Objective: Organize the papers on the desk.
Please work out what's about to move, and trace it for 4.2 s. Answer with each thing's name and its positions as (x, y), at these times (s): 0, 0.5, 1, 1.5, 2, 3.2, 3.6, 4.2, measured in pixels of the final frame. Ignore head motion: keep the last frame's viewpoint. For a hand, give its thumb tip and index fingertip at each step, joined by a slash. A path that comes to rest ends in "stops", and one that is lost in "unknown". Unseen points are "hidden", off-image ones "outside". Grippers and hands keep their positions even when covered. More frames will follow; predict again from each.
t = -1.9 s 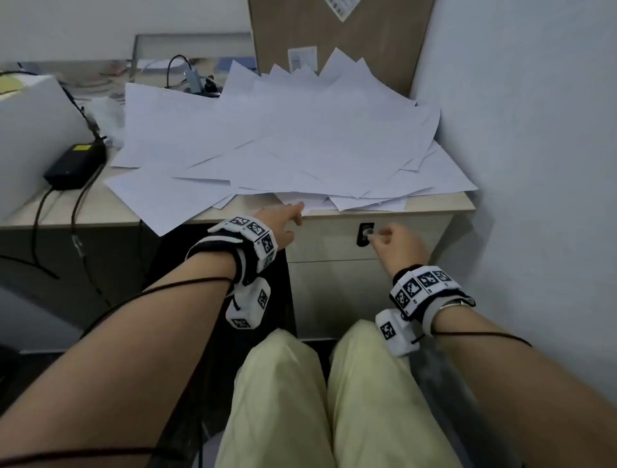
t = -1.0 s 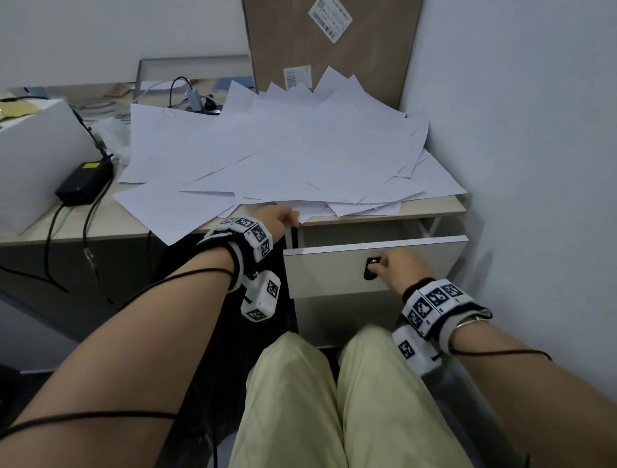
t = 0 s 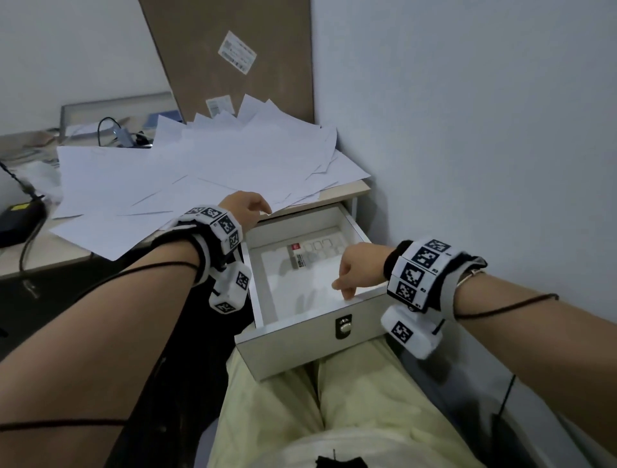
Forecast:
white drawer with lock: (313, 290) (325, 281) stops
left hand: (251, 209)/(269, 211) (239, 208)/(252, 206) (229, 179)/(208, 178) (235, 166)/(208, 162) (224, 194)/(211, 203) (197, 177)/(190, 183) (209, 171)/(209, 195) (212, 197)/(200, 208)
right hand: (331, 279)/(345, 296) (318, 221)/(325, 232) (309, 169)/(316, 160) (295, 166)/(308, 164) (304, 177)/(312, 180) (299, 186)/(298, 189) (301, 184)/(299, 175) (312, 178)/(309, 181)

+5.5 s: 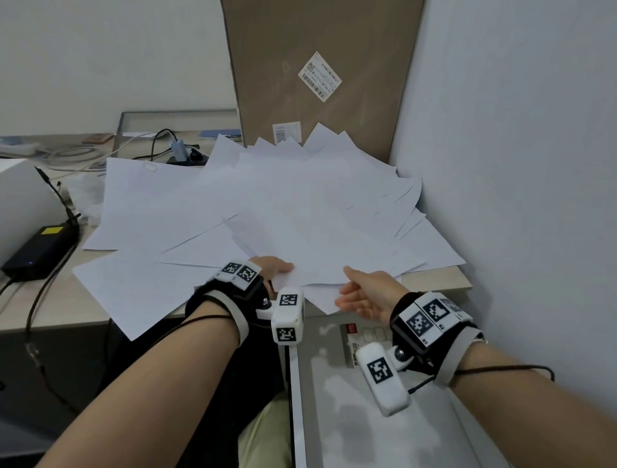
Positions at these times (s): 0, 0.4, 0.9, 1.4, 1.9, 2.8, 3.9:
bunch of white paper sheets: (323, 236) (319, 221) (347, 221) (353, 182) (343, 201) (339, 206) (279, 232)
left hand: (299, 265)/(288, 278) (310, 257)/(309, 269) (271, 244)/(266, 247) (262, 184)/(250, 175) (269, 218)/(267, 210) (272, 213)/(267, 212) (250, 254)/(241, 249)
right hand: (345, 267)/(342, 292) (361, 252)/(360, 257) (407, 260)/(403, 249) (420, 213)/(415, 204) (395, 223)/(392, 213) (388, 228)/(386, 219) (363, 265)/(374, 247)

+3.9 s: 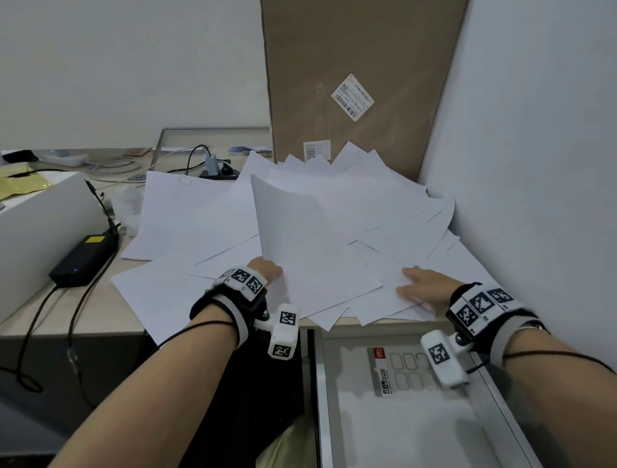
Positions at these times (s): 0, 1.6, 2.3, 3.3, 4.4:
bunch of white paper sheets: (308, 249) (316, 252) (311, 247) (335, 253) (330, 254)
loose pile of white papers: (251, 232) (252, 232) (238, 235) stops
single white paper sheet: hidden (399, 216) (410, 240) (404, 182) hidden
left hand: (280, 271)/(270, 265) (286, 271)/(283, 271) (287, 270)/(280, 267) (314, 271)/(315, 267) (293, 287)/(284, 276)
right hand: (396, 288)/(406, 269) (416, 228)/(422, 224) (438, 255)/(448, 260) (439, 187)/(436, 202) (405, 273)/(419, 262)

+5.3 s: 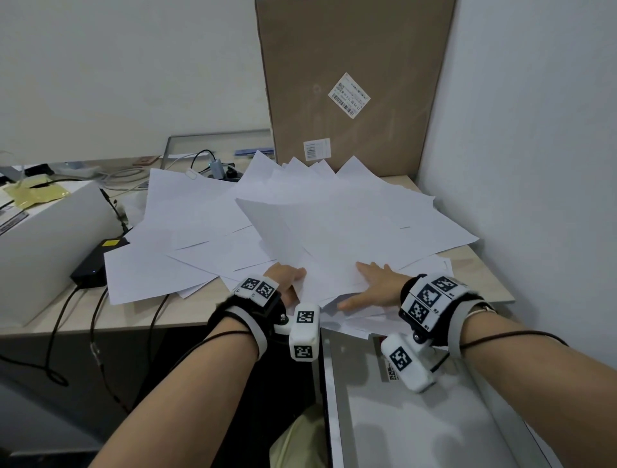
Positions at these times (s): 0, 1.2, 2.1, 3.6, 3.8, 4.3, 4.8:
bunch of white paper sheets: (328, 246) (328, 240) (329, 258) (313, 249) (332, 229) (375, 211) (374, 216)
left hand: (305, 274)/(300, 273) (311, 270)/(314, 262) (292, 282)/(284, 283) (309, 276)/(301, 279) (322, 267)/(322, 268) (304, 247)/(285, 252) (300, 216)/(289, 205)
right hand: (341, 303)/(360, 262) (330, 287)/(341, 256) (428, 286)/(392, 269) (384, 273)/(391, 299) (378, 257)/(372, 267) (423, 255)/(424, 245) (432, 234)/(429, 225)

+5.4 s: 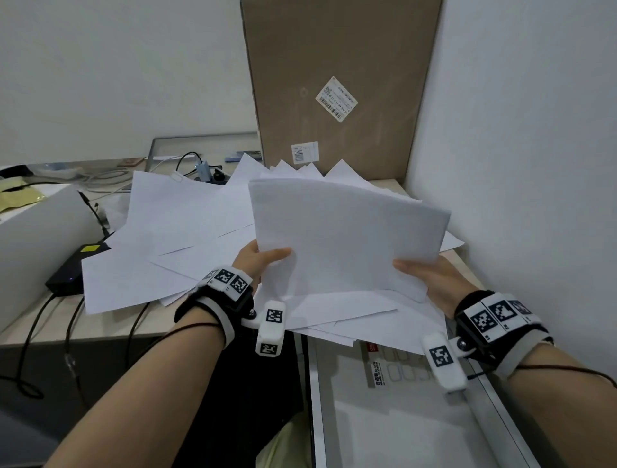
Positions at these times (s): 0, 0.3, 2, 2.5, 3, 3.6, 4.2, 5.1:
bunch of white paper sheets: (347, 239) (374, 215) hidden (285, 236) (250, 239) (249, 235) (237, 240) (234, 240)
left hand: (289, 250)/(284, 240) (285, 238)/(266, 235) unknown
right hand: (391, 258)/(389, 249) (408, 248)/(405, 245) (414, 270)/(417, 263) (422, 231)/(425, 237) (352, 248)/(362, 253) (355, 233)/(365, 219) (360, 240)/(368, 248) (418, 259)/(417, 247)

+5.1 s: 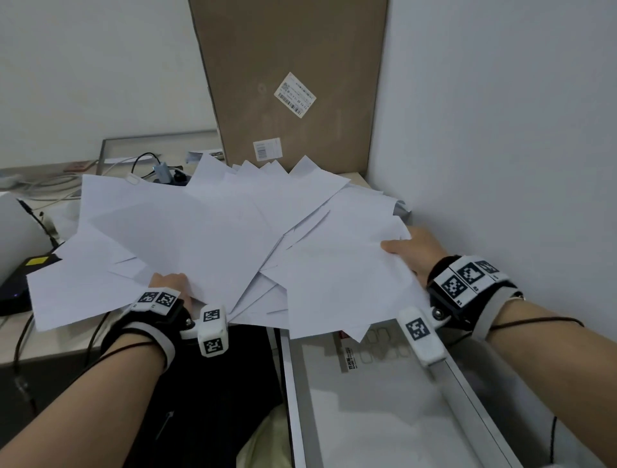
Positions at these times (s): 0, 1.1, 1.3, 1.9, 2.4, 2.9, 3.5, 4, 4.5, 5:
bunch of white paper sheets: (198, 241) (280, 255) (282, 263) (261, 247) (234, 226) (255, 227) (221, 243) (271, 257) (278, 182) (294, 165)
single white paper sheet: hidden hidden (388, 255) (388, 255) (368, 261) (341, 185) (369, 167) hidden hidden hidden
left hand: (190, 273)/(183, 275) (238, 270)/(265, 287) (262, 300)/(257, 306) (241, 287)/(227, 278) (221, 268)/(203, 260) (240, 273)/(233, 255) (218, 276)/(197, 278) (259, 273)/(254, 287) (243, 242)/(242, 226) (262, 178)/(234, 160)
right hand: (376, 245)/(375, 234) (332, 259)/(336, 257) (322, 270)/(329, 276) (367, 278)/(384, 269) (368, 285)/(368, 276) (382, 214)/(370, 226) (405, 213)/(396, 214) (336, 274)/(341, 280) (327, 211)/(327, 203) (317, 199)/(326, 181)

